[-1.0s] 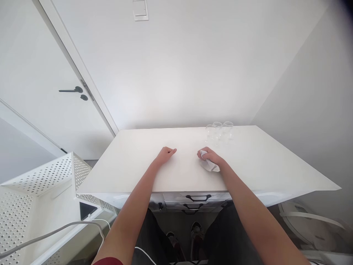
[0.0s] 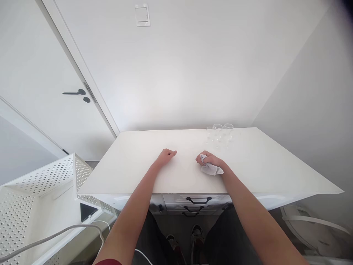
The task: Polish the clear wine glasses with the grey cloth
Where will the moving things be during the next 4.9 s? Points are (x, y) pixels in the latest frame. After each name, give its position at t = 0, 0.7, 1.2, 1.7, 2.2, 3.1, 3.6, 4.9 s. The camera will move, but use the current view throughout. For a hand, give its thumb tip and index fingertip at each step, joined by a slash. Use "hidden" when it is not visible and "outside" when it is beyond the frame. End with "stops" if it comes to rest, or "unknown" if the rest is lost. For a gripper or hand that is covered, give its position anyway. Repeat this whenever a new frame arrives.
grey cloth: (204, 171) (194, 174) stops
bunch of clear wine glasses: (222, 133) (222, 133) (222, 133) (222, 135) (222, 135) (219, 136) (218, 136) (187, 138)

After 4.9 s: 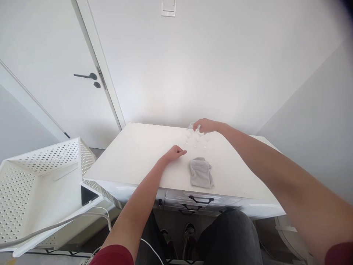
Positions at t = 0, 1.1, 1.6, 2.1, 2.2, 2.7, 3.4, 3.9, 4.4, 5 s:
grey cloth: (201, 173) (201, 173) (201, 173) (201, 173) (201, 173) (214, 147) (208, 154) (210, 152) (210, 151) (202, 155)
bunch of clear wine glasses: (197, 137) (143, 139) (141, 139) (143, 135) stops
clear wine glass: hidden hidden hidden hidden hidden (151, 138) (151, 138) (159, 141) (185, 144) (197, 146)
right hand: (200, 134)/(195, 132) (147, 134)/(139, 134) (147, 135)/(137, 134) (168, 126)/(161, 124) (189, 144)/(189, 142) (226, 143)/(218, 147) (207, 151)/(207, 148) (210, 152)/(209, 149) (211, 156)/(206, 146) (208, 160)/(205, 139)

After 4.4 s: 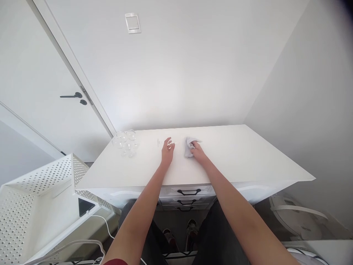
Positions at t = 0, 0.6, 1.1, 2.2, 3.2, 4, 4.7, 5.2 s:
grey cloth: (190, 146) (182, 151) (181, 148) (182, 146) stops
clear wine glass: (166, 144) (174, 144) (173, 146) (172, 147) (175, 148) stops
left hand: (174, 143)/(171, 138) (179, 147)/(180, 141) (179, 146)/(177, 143) (179, 146)/(175, 143) (182, 150)/(178, 145) (182, 149)/(179, 144) stops
right hand: (192, 151)/(188, 143) (187, 155)/(185, 136) (183, 156)/(177, 142) (185, 155)/(180, 141) (185, 156)/(180, 142) (186, 155)/(182, 140) (186, 155)/(182, 141) (183, 152)/(183, 141)

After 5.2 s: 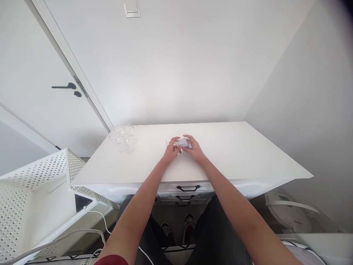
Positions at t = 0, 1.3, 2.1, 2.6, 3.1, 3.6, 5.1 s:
grey cloth: (184, 143) (199, 139) (189, 141) (191, 140) (189, 142) (187, 145) (185, 151)
clear wine glass: (178, 144) (182, 139) (186, 141) (187, 143) (188, 144) (188, 147) (178, 142)
left hand: (181, 146)/(181, 138) (179, 144)/(178, 144) (184, 148)/(182, 153) (181, 148)/(181, 152) (183, 151)/(183, 154) (183, 152)/(183, 155) (179, 144)/(180, 138)
right hand: (183, 148)/(183, 137) (195, 139)/(196, 138) (188, 146)/(187, 141) (182, 149)/(189, 134) unknown

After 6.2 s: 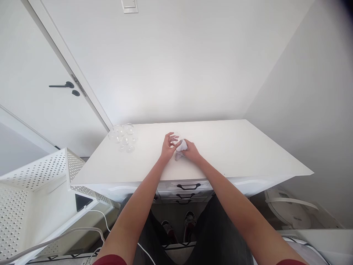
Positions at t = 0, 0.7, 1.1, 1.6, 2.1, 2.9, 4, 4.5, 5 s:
grey cloth: (181, 149) (184, 148) (187, 144) (189, 144) (190, 143) stops
left hand: (180, 142)/(174, 134) (179, 141)/(173, 131) (180, 143)/(172, 132) (182, 146)/(177, 135) (185, 148)/(179, 138) (186, 149)/(182, 139) (186, 148)/(181, 138) (183, 146)/(178, 136) (181, 144)/(178, 136)
right hand: (178, 149)/(180, 147) (182, 143)/(182, 146) (187, 139)/(187, 140) (185, 141)/(186, 140) (188, 139)/(190, 138) (189, 140)/(193, 136) (195, 133)/(190, 136) (195, 133)/(190, 135) (194, 134)/(189, 139)

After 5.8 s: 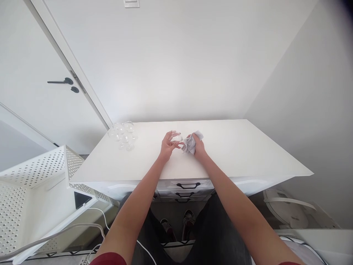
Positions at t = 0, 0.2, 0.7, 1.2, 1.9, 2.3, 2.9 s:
grey cloth: (191, 143) (194, 140) (178, 153) (184, 145) (207, 135) stops
clear wine glass: (177, 139) (174, 138) (173, 138) (187, 131) (218, 123) stops
left hand: (179, 141)/(176, 133) (177, 138)/(172, 131) (178, 139)/(171, 130) (173, 137)/(168, 133) (168, 137)/(169, 139) (165, 136)/(166, 139) (133, 145)/(130, 149)
right hand: (192, 134)/(188, 139) (193, 135)/(191, 139) (181, 155)/(173, 149) (185, 148)/(183, 144) (207, 137)/(211, 136) stops

